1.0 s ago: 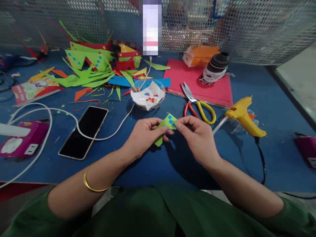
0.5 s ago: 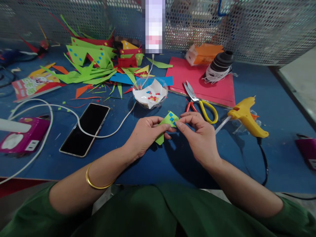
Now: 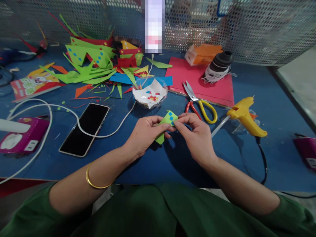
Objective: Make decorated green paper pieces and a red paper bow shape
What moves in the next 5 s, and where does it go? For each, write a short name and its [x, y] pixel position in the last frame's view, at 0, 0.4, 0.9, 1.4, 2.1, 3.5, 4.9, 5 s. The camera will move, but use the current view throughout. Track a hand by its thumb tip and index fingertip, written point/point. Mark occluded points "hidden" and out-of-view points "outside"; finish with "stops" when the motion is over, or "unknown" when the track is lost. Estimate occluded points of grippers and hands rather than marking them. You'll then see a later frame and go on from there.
green paper piece with blue diamonds: [166, 122] [167, 122] [167, 123] [168, 123] [169, 122] [174, 128] [177, 130] [177, 131]
left hand: [177, 125]/[173, 126] [178, 125]/[173, 127] [177, 125]/[172, 126] [178, 126]/[173, 127] [174, 122]/[171, 127] [172, 127]/[172, 128] [173, 126]/[174, 131] [173, 127]/[174, 133]
right hand: [175, 122]/[176, 125] [175, 122]/[176, 126] [175, 123]/[178, 123] [174, 123]/[179, 118] [177, 118]/[180, 117] [177, 124]/[176, 117] [182, 121]/[177, 119] [179, 123]/[176, 122]

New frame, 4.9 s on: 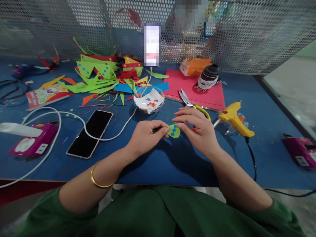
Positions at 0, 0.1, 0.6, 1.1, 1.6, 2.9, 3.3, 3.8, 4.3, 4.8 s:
green paper piece with blue diamonds: [173, 131] [173, 132] [175, 115] [163, 118] [165, 116] [169, 123] [167, 127] [166, 126] [166, 125] [163, 122]
yellow hot glue gun: [234, 118] [234, 118] [234, 118] [234, 118] [234, 118] [234, 118] [234, 118] [230, 117] [216, 122] [192, 131]
left hand: [169, 128]/[171, 133] [169, 129]/[171, 134] [166, 120]/[162, 121] [171, 126]/[167, 133] [172, 125]/[167, 131] [165, 119]/[161, 119] [162, 118]/[152, 111] [161, 120]/[155, 115] [161, 119]/[157, 114] [160, 118]/[154, 116]
right hand: [176, 123]/[172, 122] [175, 125]/[172, 124] [184, 115]/[185, 121] [178, 118]/[174, 122] [176, 122]/[175, 126] [179, 123]/[178, 129] [216, 115]/[216, 109] [232, 126]/[235, 124] unknown

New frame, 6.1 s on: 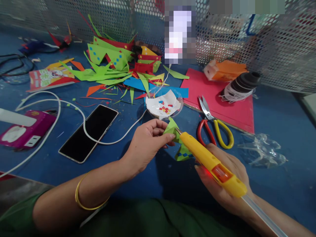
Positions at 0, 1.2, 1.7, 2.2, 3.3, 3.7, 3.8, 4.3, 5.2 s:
green paper piece with blue diamonds: [178, 139] [177, 140] [178, 140] [178, 140] [180, 141] [182, 141] [182, 140] [182, 143] [182, 144]
yellow hot glue gun: [212, 165] [212, 163] [212, 163] [212, 164] [233, 168] [241, 140] [287, 138] [289, 151] [298, 161]
right hand: [198, 162]/[202, 166] [196, 162]/[204, 167] [196, 162]/[205, 168] [196, 162]/[206, 169] [207, 161]/[211, 167] [211, 138]/[213, 139] [231, 131]/[235, 135] [259, 151]/[270, 154] [280, 136]/[284, 130]

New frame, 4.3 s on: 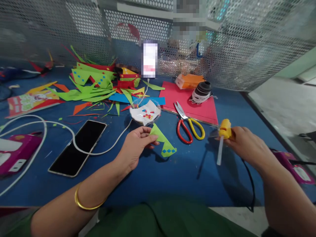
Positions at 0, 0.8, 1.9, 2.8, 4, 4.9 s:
yellow hot glue gun: [226, 130] [217, 133] stops
right hand: [223, 138]/[230, 138] [226, 123]/[231, 118] [148, 111]/[148, 115] [152, 108]/[153, 111] [166, 135]/[166, 139] [167, 137]/[166, 140]

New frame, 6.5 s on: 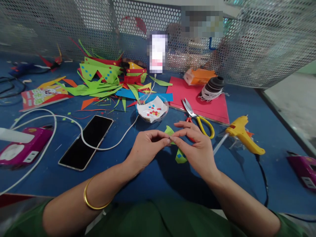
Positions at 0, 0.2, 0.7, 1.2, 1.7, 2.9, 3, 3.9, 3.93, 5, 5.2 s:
green paper piece with blue diamonds: [173, 138] [173, 139] [174, 140] [175, 140] [174, 141] [175, 144] [175, 145] [177, 145] [177, 145] [170, 140] [170, 140]
right hand: [173, 136]/[172, 139] [174, 136]/[173, 139] [174, 135]/[175, 138] [175, 133]/[176, 137] [175, 135]/[176, 139] [174, 135]/[176, 140] [174, 136]/[176, 140] [174, 134]/[178, 132] [174, 134]/[178, 133] [175, 136]/[174, 136] [175, 135]/[174, 135]

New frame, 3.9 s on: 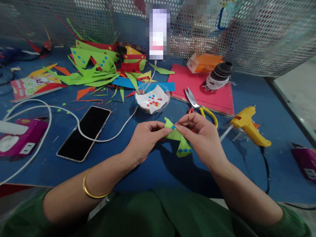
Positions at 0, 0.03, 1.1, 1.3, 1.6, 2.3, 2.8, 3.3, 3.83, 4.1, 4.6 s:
green paper piece with blue diamonds: [178, 136] [178, 136] [170, 131] [171, 131] [171, 132] [170, 132] [172, 131] [172, 131] [172, 131] [173, 131] [178, 136]
right hand: [175, 125]/[179, 124] [176, 125]/[179, 124] [176, 127]/[175, 127] [176, 126]/[175, 126] [176, 126]/[173, 126] [176, 127]/[172, 127] [176, 126]/[176, 125] [176, 126]/[176, 127] [177, 126]/[175, 127] [180, 126]/[177, 124] [178, 127]/[178, 121]

